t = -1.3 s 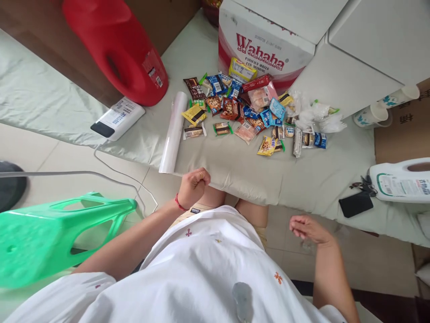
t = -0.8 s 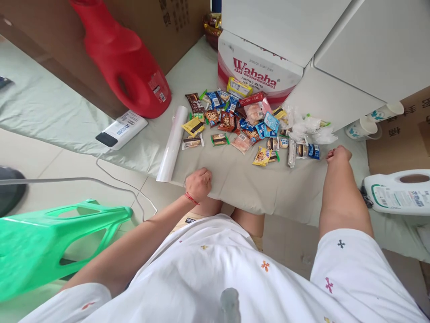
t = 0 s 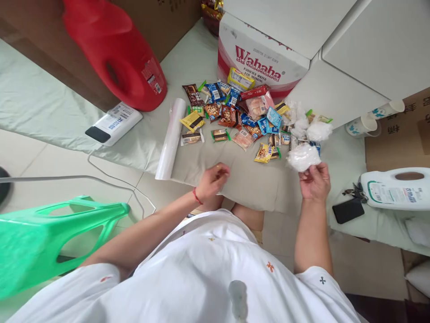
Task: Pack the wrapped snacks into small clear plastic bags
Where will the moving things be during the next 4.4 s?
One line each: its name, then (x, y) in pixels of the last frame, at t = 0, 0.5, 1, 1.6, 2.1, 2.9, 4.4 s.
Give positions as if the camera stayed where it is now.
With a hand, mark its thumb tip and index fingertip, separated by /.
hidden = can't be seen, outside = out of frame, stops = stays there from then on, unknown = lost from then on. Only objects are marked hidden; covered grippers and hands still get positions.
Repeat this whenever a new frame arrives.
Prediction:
clear plastic bag: (300, 159) (252, 167) (249, 176) (241, 178) (254, 182) (249, 187) (260, 182)
wadded whitish plastic bag: (308, 156) (297, 165) (321, 135) stops
left hand: (228, 176)/(228, 177) (250, 163)/(243, 166) (244, 166)/(239, 170) (242, 180)/(237, 176) (241, 178)/(236, 180) (242, 171)/(238, 176) (227, 172)/(222, 174)
right hand: (309, 166)/(315, 167) (304, 171)/(309, 174) (270, 171)/(273, 159) (276, 179)/(277, 180) (267, 181)/(269, 180) (276, 180)/(275, 183) (290, 193)/(291, 193)

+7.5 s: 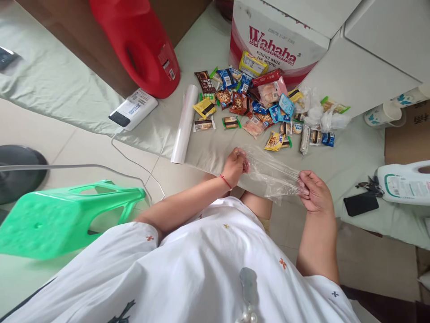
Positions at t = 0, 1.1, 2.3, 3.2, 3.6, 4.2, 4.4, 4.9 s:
clear plastic bag: (271, 174) (266, 170) (270, 175) (268, 175) (263, 172) (258, 167) (260, 169) (263, 167)
left hand: (249, 149)/(244, 155) (245, 141)/(241, 141) unknown
right hand: (301, 174)/(303, 177) (297, 187)/(298, 192) (295, 151)/(293, 152) (289, 155)/(287, 155) (283, 168)/(280, 159) (240, 202)/(233, 192) (239, 201)/(233, 193) (255, 211)/(248, 209)

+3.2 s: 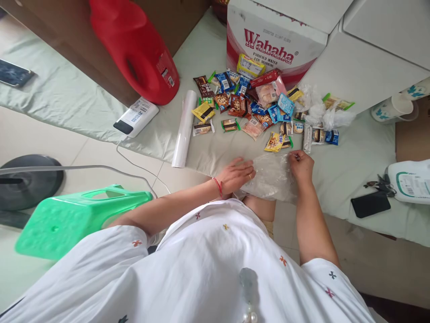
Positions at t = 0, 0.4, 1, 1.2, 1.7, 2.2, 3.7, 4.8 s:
clear plastic bag: (269, 176) (264, 173) (258, 168) (261, 170) (264, 168) (263, 168) (259, 178) (261, 174)
light blue snack packet: (286, 105) (286, 105) (286, 105) (286, 105) (286, 105) (284, 102) (252, 163) (254, 167)
left hand: (248, 178)/(254, 177) (241, 165)/(245, 153) (228, 140)/(225, 137) (243, 158)/(244, 156) (247, 167)/(247, 147) (249, 170)/(249, 150) (246, 170)/(246, 147) (243, 167)/(249, 155)
right hand: (290, 154)/(288, 154) (283, 169)/(280, 159) (241, 204)/(234, 194) (241, 202)/(234, 194) (256, 213)/(249, 210) (284, 117)/(286, 102) (259, 173)/(256, 158) (281, 113)/(279, 105)

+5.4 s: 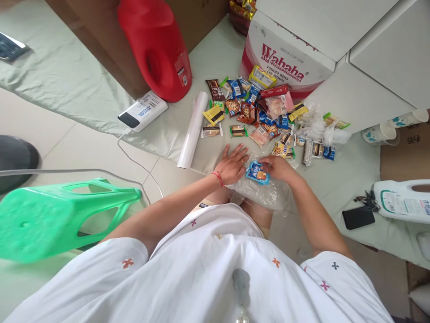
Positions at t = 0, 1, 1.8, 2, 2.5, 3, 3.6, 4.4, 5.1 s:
clear plastic bag: (262, 186) (259, 184) (261, 186) (263, 186) (262, 184) (262, 184) (262, 182) (270, 179) (268, 179)
left hand: (245, 167)/(251, 157) (241, 160)/(246, 144) (230, 180)/(239, 177) (233, 189)/(243, 179) (231, 187)/(240, 182) (236, 183)/(239, 180) (237, 168)/(234, 175) (246, 170)/(246, 170) (259, 178)/(258, 177)
right hand: (261, 167)/(257, 165) (279, 164)/(282, 152) (287, 194)/(283, 189) (266, 211)/(266, 202) (270, 201)/(265, 199) (272, 210)/(270, 203) (287, 177)/(287, 177) (254, 183)/(249, 175) (284, 178)/(285, 182)

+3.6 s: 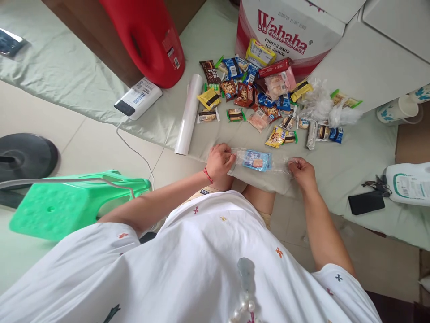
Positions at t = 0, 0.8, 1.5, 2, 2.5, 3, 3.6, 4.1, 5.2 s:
clear plastic bag: (262, 168) (270, 164) (268, 164) (263, 159) (258, 160) (258, 155) (258, 160) (249, 167) (403, 113)
light blue snack packet: hidden hidden hidden hidden hidden hidden (259, 160) (249, 167) (403, 113)
blue biscuit packet: (257, 160) (257, 157) (262, 161) (261, 159) (257, 160) (256, 156) (258, 162) (248, 168) (402, 114)
left hand: (235, 154)/(233, 162) (244, 155)/(244, 156) (258, 163)/(258, 163) (249, 160)/(255, 159) (252, 151)/(252, 153) (256, 150)/(253, 154) (261, 150)/(259, 137) (254, 145)/(255, 140) (232, 145)/(230, 144)
right hand: (288, 161)/(288, 162) (253, 169)/(248, 160) (285, 163)/(286, 167) (250, 165)/(251, 153) (262, 172)/(255, 163) (263, 160)/(258, 153) (261, 156)/(259, 153) (256, 164)/(253, 169) (417, 135)/(411, 141)

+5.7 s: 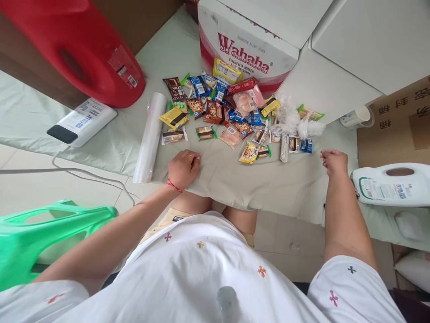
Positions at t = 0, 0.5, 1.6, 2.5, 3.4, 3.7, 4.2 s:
crumpled clear plastic bag: (316, 128) (330, 121) (258, 174) (243, 187) (241, 194) (239, 192) (243, 186)
wadded whitish plastic bag: (312, 128) (325, 121) (203, 180) (217, 201) (214, 204) (215, 203) (202, 184)
left hand: (197, 158)/(199, 161) (196, 159)/(199, 162) (213, 160)/(213, 163) (234, 184)/(227, 182) (231, 184)/(228, 187) (228, 181)/(226, 183) (208, 163)/(204, 167)
right hand: (322, 152)/(322, 152) (331, 129)/(336, 129) (267, 185)/(270, 184) (249, 187)/(250, 187) (261, 188)/(260, 188) (244, 192)/(246, 189) (268, 197)/(271, 194)

